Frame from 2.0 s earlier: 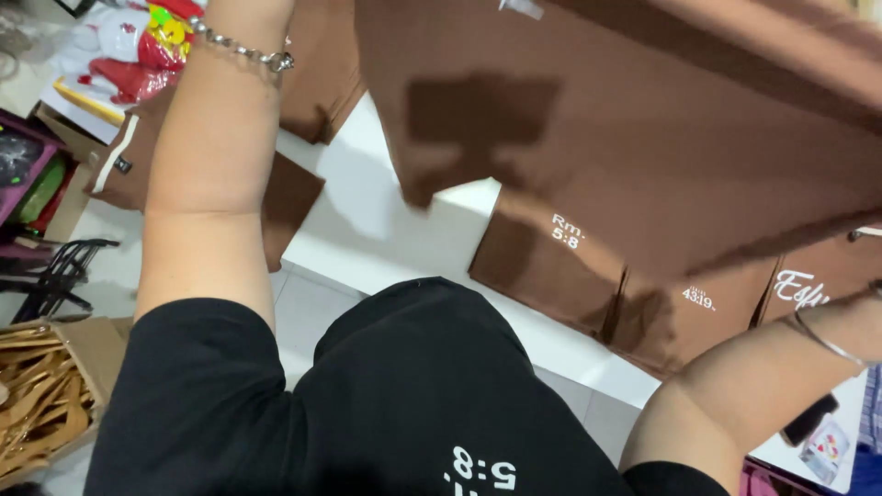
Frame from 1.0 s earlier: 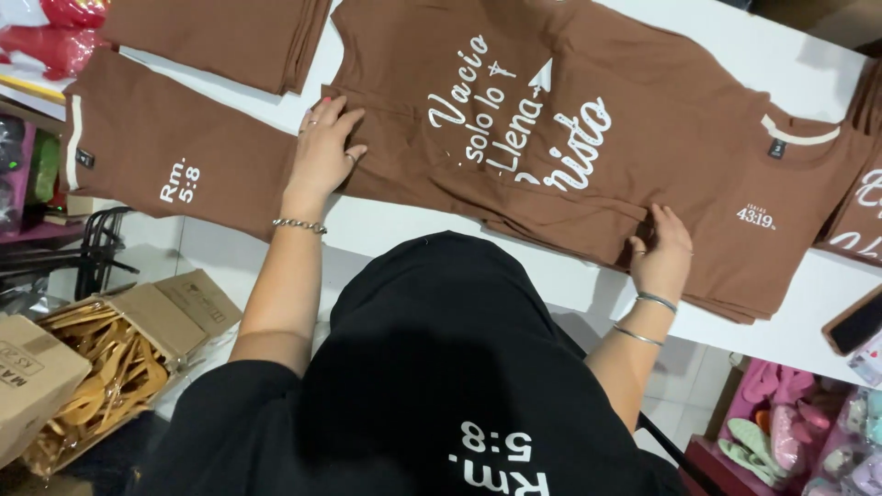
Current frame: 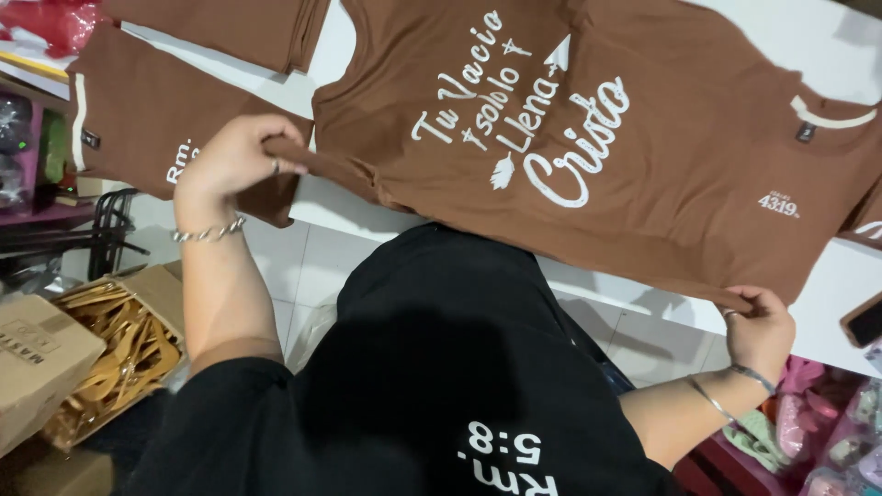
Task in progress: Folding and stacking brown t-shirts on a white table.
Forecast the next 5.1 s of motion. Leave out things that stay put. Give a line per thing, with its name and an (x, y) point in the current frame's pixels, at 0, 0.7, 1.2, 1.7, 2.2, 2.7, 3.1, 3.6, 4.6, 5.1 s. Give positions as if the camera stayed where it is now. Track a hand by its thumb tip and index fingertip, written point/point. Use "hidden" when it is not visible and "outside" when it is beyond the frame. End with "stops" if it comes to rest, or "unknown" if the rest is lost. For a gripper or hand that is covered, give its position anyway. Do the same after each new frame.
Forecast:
brown t-shirt with cross and Cristo print: (537, 138) (576, 41) (539, 152) (538, 105) (537, 109) (531, 121) (534, 115) (528, 120) (554, 106) (532, 110)
left hand: (297, 165)/(299, 152) outside (274, 178)/(277, 167) unknown

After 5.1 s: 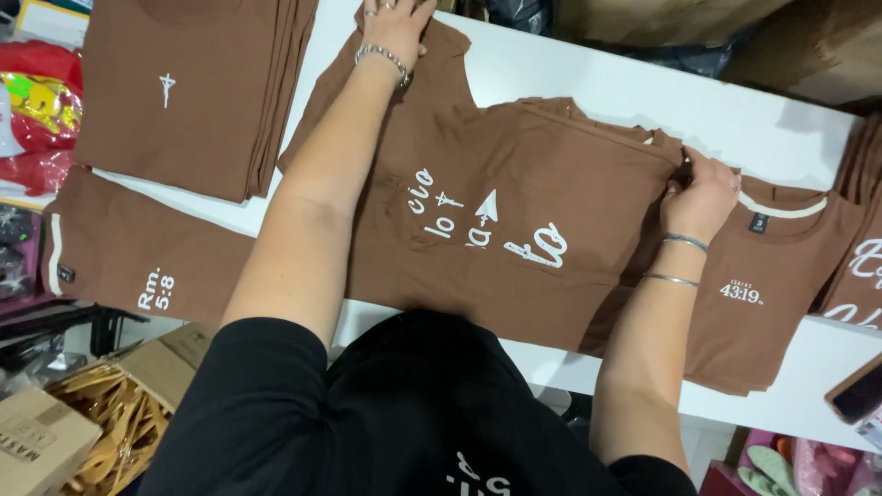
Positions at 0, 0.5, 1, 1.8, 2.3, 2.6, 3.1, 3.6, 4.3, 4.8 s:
brown t-shirt with cross and Cristo print: (489, 214) (498, 224) (496, 269) (483, 259) (475, 255) (407, 259) (402, 250) (392, 232) (378, 229) (359, 259)
left hand: (419, 46)/outside (373, 86)/(366, 73) (351, 283)/(349, 246) (375, 234)/(360, 188) (380, 247)/(360, 203) (408, 263)/(431, 225) (352, 238)/(326, 200) (320, 208)/(293, 189) (357, 240)/(335, 207) (283, 228)/(365, 202)
right hand: (680, 187)/(684, 148) (714, 226)/(714, 201) (673, 339)/(684, 307) (658, 292)/(699, 310) (672, 283)/(678, 284) (507, 330)/(517, 281) (494, 326)/(491, 300) (467, 295)/(490, 273) (454, 270)/(482, 255) (383, 324)/(393, 322)

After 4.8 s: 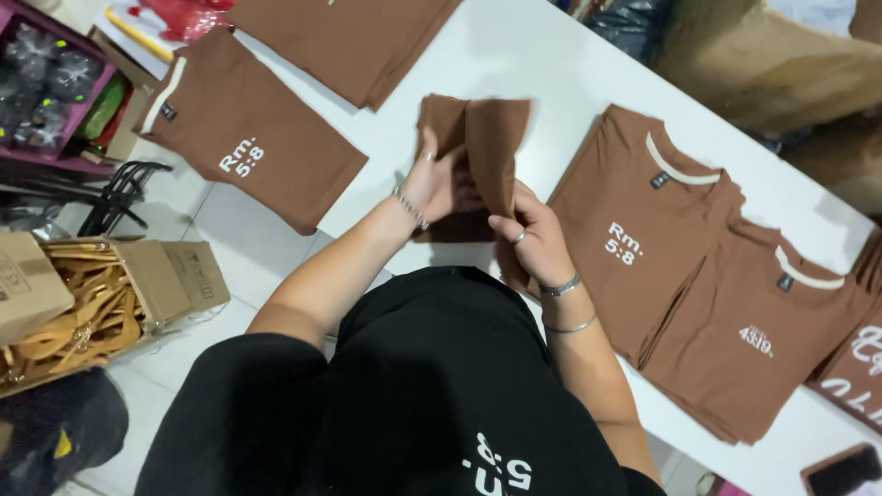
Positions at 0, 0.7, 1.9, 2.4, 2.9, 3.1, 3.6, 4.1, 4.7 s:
brown t-shirt with cross and Cristo print: (475, 165) (484, 159) (469, 159) (458, 164) (460, 152) (463, 162) outside outside outside
left hand: (422, 116)/(475, 137) (405, 188)/(396, 184) (381, 203)/(376, 199) (377, 215)/(366, 220) (452, 195)/(429, 207) (466, 154)/(441, 168) outside (312, 36)/(307, 53) (352, 92)/(344, 93)
right hand: (490, 217)/(496, 220) (488, 260)/(492, 246) (488, 254)/(499, 248) (481, 247)/(491, 242) (523, 228)/(536, 219) (535, 241)/(554, 227) (536, 237)/(554, 223) (542, 235)/(559, 223) (546, 236)/(565, 224)

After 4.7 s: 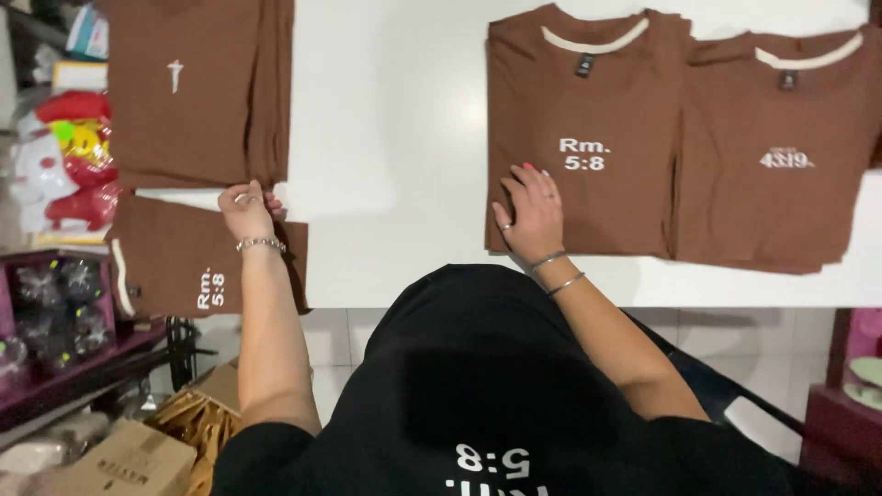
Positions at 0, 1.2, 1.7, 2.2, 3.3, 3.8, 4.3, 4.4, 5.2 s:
brown t-shirt with cross and Cristo print: (186, 80) (308, 230) stops
left hand: (253, 181)/(248, 185) (390, 208)/(386, 212) (548, 198)/(546, 169) (549, 210)/(566, 170) (557, 206)/(564, 160) (567, 264)/(591, 220) (575, 233)/(592, 185) (576, 231)/(591, 186) (569, 226)/(582, 190)
right hand: (494, 201)/(504, 179) (516, 189)/(552, 143) (512, 204)/(545, 157) (538, 353)/(563, 341) (405, 424)/(402, 415) (533, 407)/(546, 403) (669, 376)/(683, 375) (722, 339)/(739, 335) (761, 223)/(757, 217)

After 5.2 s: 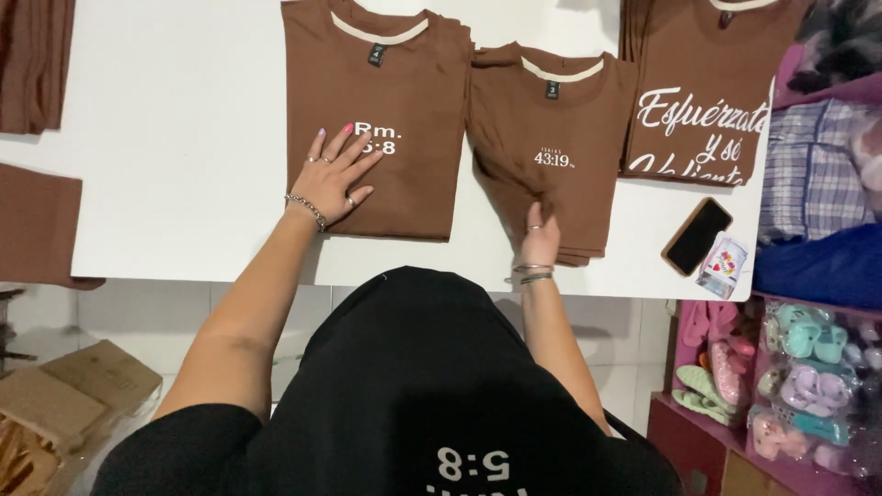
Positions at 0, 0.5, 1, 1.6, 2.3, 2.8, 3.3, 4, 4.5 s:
stack of brown 43:19 t-shirts: (549, 154) (544, 157) (541, 158) (546, 161) (546, 158) (547, 161) (545, 164) (525, 173) (527, 174)
left hand: (373, 189)/(383, 153) (372, 188)/(381, 154) (375, 190)/(381, 152) (376, 146)/(381, 146) (300, 137)/(340, 133) (311, 129)/(343, 138) (393, 169)/(413, 176) (481, 175)/(453, 135) (483, 202)/(444, 180)
right hand: (532, 198)/(540, 197) (565, 191)/(577, 181) (547, 186)/(573, 197) (566, 196)/(586, 193) (569, 198)/(586, 192) (569, 198)/(586, 192) (564, 202)/(582, 198) (556, 211)/(573, 209) (559, 212)/(573, 212)

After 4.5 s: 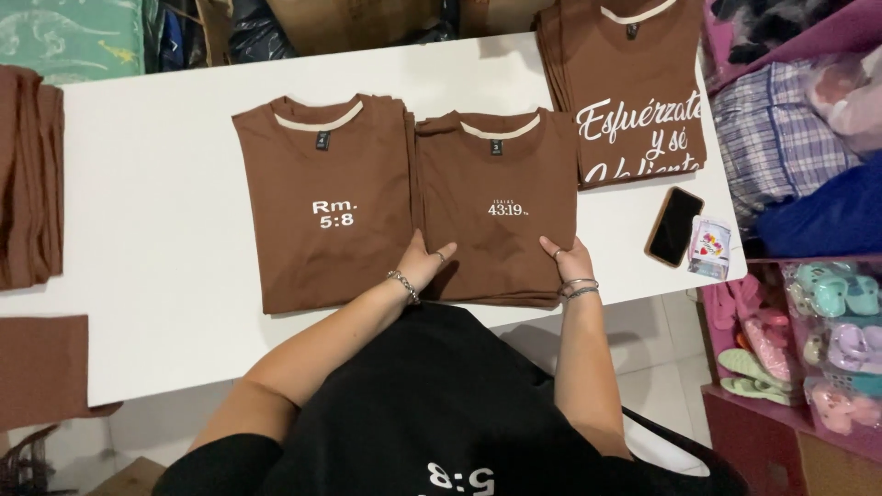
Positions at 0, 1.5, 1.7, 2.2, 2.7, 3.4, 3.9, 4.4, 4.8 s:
stack of brown 43:19 t-shirts: (496, 207) (342, 172) (337, 205) (346, 191) stops
stack of brown Esfuérzate t-shirts: (627, 94) (627, 94) (627, 94) (627, 94) (627, 94) (610, 108) (591, 156) (594, 156) (590, 150)
left hand: (456, 245)/(418, 232) (236, 242)/(242, 186) (285, 273)/(279, 270) (292, 269)/(289, 266) (300, 275)/(296, 274) stops
right hand: (531, 237)/(547, 233) (435, 220)/(447, 166) (398, 269)/(412, 227) (414, 244)/(431, 210) (584, 178)/(604, 199) (566, 164)/(576, 183) (581, 217)/(610, 231) (533, 187)/(532, 180) (526, 200)/(531, 206)

